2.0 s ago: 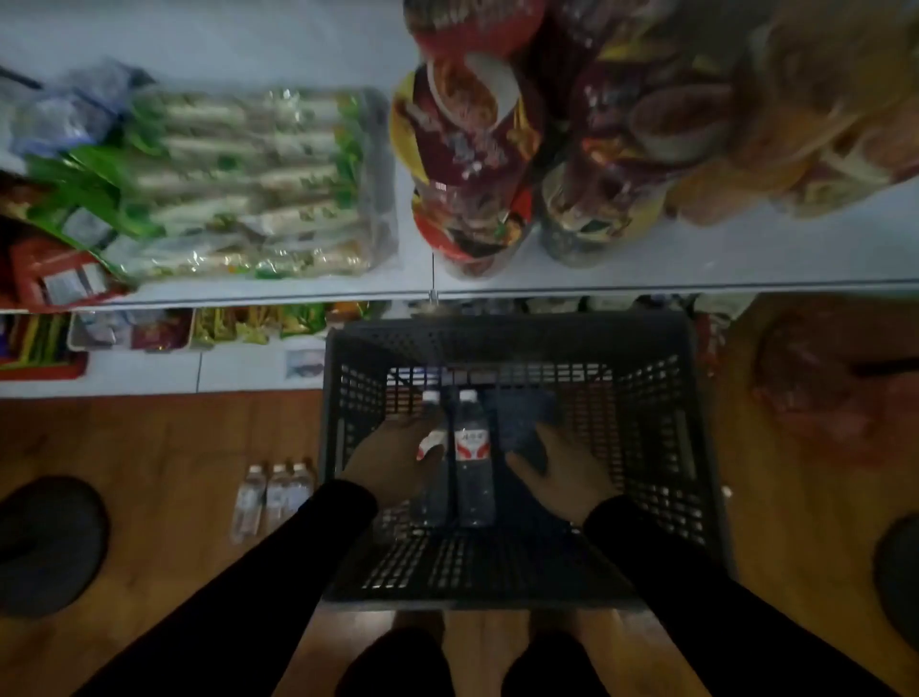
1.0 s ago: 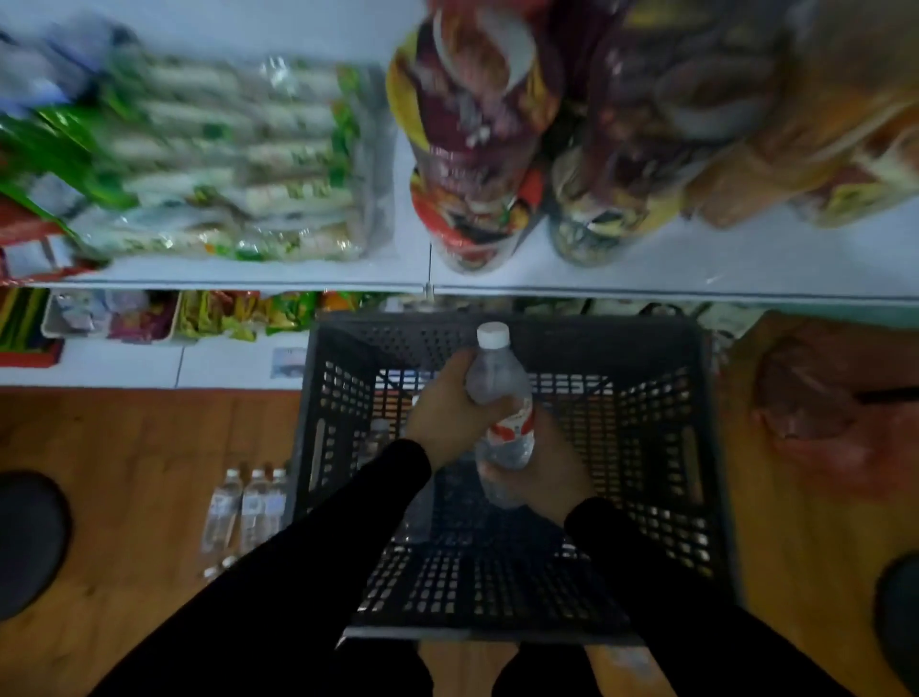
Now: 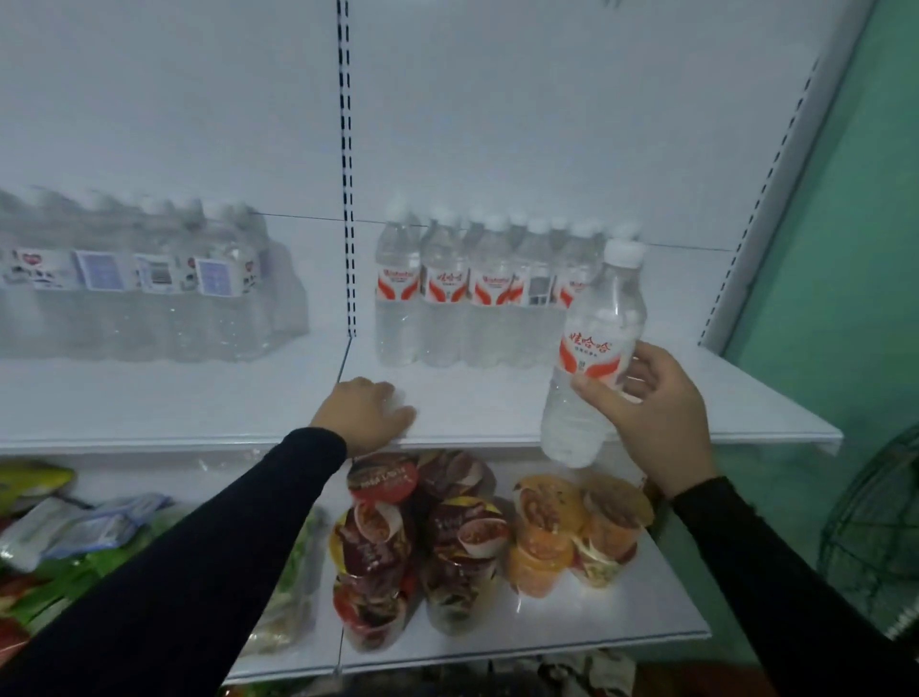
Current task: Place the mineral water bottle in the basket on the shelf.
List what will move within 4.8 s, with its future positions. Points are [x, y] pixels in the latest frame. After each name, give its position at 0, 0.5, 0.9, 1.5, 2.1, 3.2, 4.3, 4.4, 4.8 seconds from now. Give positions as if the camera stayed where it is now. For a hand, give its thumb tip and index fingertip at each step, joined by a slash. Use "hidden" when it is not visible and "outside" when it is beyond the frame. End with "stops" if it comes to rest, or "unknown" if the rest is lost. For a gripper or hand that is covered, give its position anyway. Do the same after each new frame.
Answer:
clear water bottle with red and white label: [595, 355] [650, 322] [649, 325] [657, 296] [651, 294] hidden hidden hidden hidden
left hand: [411, 405]/[392, 394] [416, 403]/[395, 409] [413, 402]/[396, 404] [420, 400]/[402, 400] [423, 399]/[403, 396] [354, 670]/[353, 644] outside outside outside
right hand: [575, 379]/[608, 348] [627, 330]/[663, 328] [631, 364]/[657, 342] [631, 330]/[656, 320] [649, 335]/[651, 319] [468, 666]/[481, 623] outside outside outside

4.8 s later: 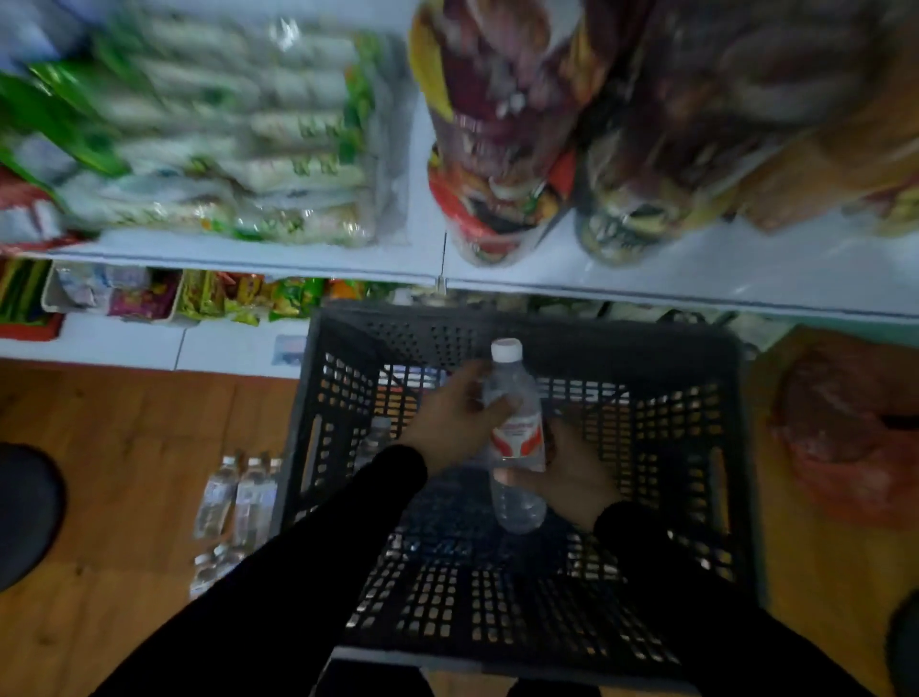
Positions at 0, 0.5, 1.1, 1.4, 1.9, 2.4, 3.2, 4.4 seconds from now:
clear water bottle with white and lavender label: [372, 451] hidden hidden hidden hidden hidden hidden [387, 466]

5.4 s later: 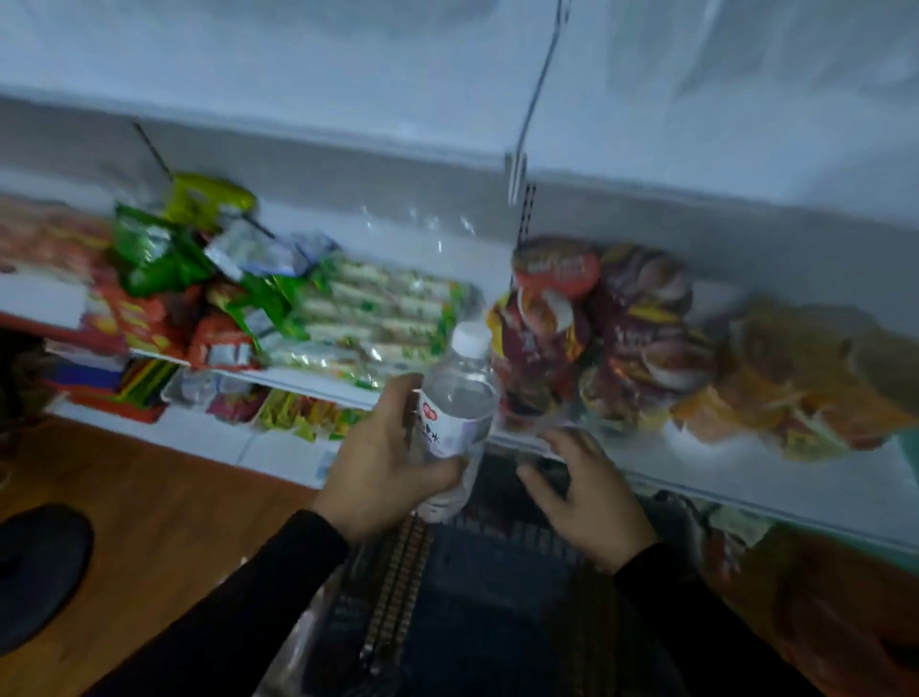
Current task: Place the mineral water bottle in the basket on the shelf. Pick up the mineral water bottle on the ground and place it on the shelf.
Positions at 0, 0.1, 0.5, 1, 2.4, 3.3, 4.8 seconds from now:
clear water bottle with white and lavender label: [454, 423] [418, 345] outside outside outside outside outside
left hand: [465, 460]/[436, 381] [440, 390]/[396, 296] outside outside outside outside outside
right hand: [519, 464]/[528, 429] [502, 398]/[513, 358] [366, 42]/outside [401, 74]/[451, 37] [385, 85]/[432, 55] [389, 86]/[436, 66] outside

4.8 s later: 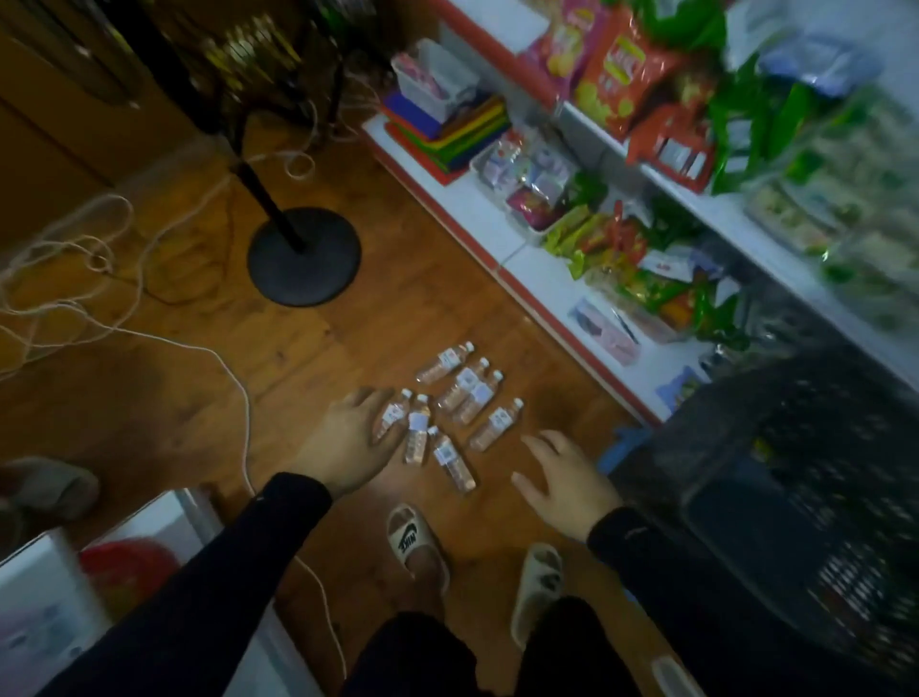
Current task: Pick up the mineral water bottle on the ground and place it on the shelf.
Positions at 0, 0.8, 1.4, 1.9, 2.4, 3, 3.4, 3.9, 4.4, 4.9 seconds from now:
clear water bottle with white and lavender label: [495, 424] [495, 423] [485, 399] [522, 205] outside hidden hidden hidden outside hidden
left hand: [405, 417]/[391, 384] [483, 442]/[474, 426] [480, 426]/[478, 399] [451, 254]/[471, 195] outside outside outside outside outside outside
right hand: [514, 469]/[524, 431] [513, 433]/[521, 434] [489, 399]/[490, 399] [506, 209]/[537, 175] unknown

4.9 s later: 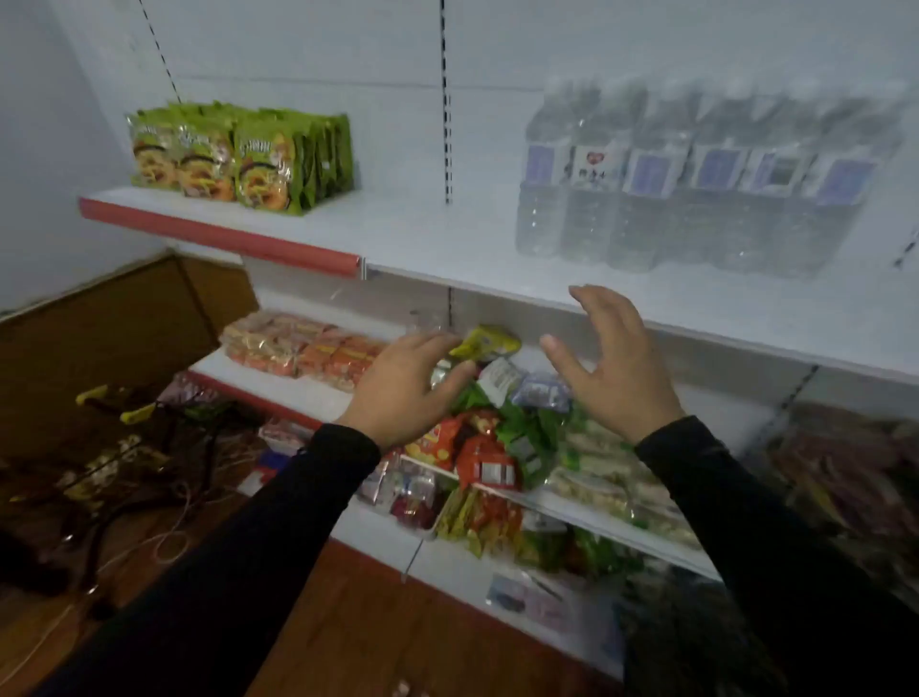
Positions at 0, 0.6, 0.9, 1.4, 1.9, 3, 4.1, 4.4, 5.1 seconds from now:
clear water bottle with white and lavender label: outside outside outside outside outside [780, 224] [729, 204] [709, 192] [704, 196]
left hand: [475, 361]/[463, 337] outside outside outside [419, 674]/[432, 645] [589, 275]/[560, 287] [588, 287]/[568, 280] [593, 284]/[570, 273] [597, 283]/[570, 275]
right hand: [547, 334]/[570, 291] outside outside outside outside/[426, 668] [734, 247]/[800, 212] [683, 258]/[737, 219] [668, 240]/[731, 207] [689, 255]/[733, 231]

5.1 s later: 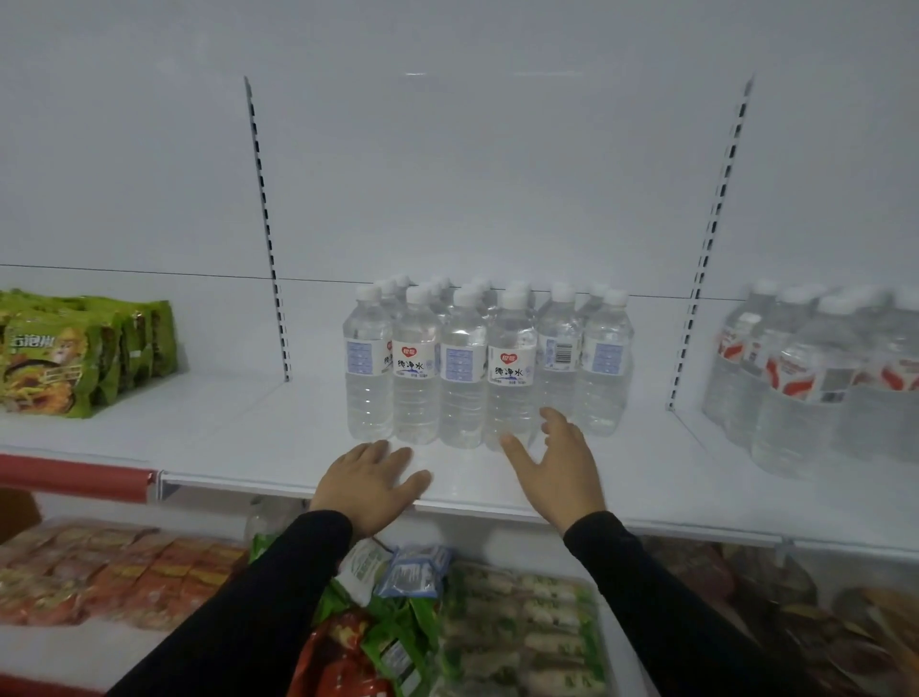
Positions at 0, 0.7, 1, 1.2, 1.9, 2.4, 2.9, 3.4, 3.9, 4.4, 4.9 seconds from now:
clear water bottle with white and lavender label: outside outside outside outside outside outside outside [559, 421] [573, 386] [568, 379] [562, 373]
left hand: [427, 472]/[408, 455] outside outside outside outside outside outside/[265, 643] [380, 476]/[364, 443] [391, 466]/[375, 457] stops
right hand: [505, 435]/[539, 405] outside outside outside outside outside outside [527, 440]/[583, 397] [542, 393]/[596, 373] [544, 429]/[579, 402] [539, 424]/[576, 409]

